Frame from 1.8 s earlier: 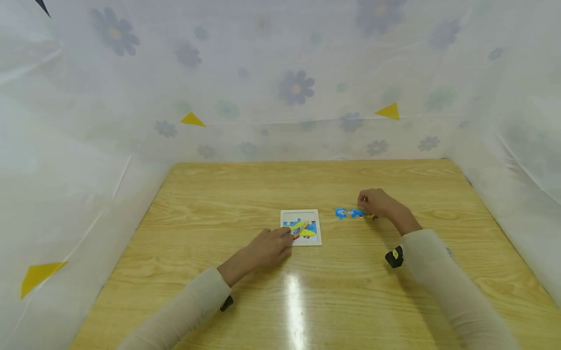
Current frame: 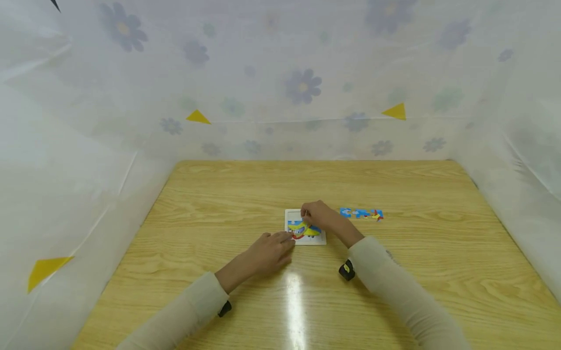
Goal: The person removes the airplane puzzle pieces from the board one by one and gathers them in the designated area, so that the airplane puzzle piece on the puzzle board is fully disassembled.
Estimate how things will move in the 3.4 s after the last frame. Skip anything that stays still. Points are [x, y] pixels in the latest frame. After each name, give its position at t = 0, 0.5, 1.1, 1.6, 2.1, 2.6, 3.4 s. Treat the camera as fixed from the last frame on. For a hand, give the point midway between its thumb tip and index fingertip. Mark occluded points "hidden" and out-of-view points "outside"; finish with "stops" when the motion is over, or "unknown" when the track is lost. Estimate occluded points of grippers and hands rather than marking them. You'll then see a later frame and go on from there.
blue puzzle piece with yellow stripe: [293, 226] [293, 226] [293, 225] [293, 224] [294, 224] [298, 223] [315, 216]
right hand: [305, 219] [300, 223] [299, 225] [299, 223] [299, 221] [302, 218] [321, 212]

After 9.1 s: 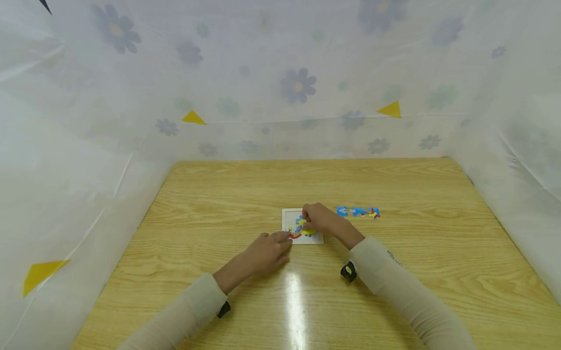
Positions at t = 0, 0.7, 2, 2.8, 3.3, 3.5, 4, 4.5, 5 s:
yellow and blue puzzle piece with tabs: [300, 223] [302, 223] [306, 221] [320, 218] [330, 217] [333, 217] [343, 216] [353, 220] [359, 224]
right hand: [306, 224] [307, 222] [311, 219] [326, 217] [336, 216] [339, 216] [348, 213] [359, 214] [366, 216]

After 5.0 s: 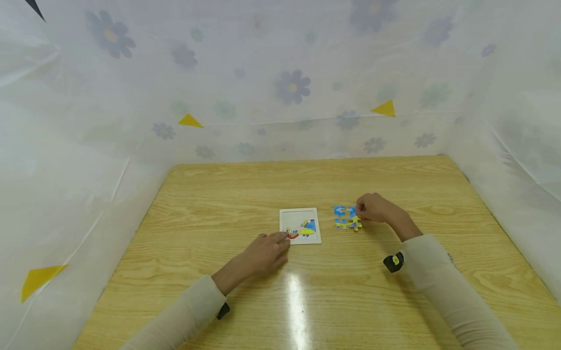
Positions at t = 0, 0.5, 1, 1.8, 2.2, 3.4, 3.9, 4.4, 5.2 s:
right hand: [363, 215] [364, 218] [363, 219] [346, 213] [331, 215] [311, 225] [311, 226] [311, 225] [311, 218]

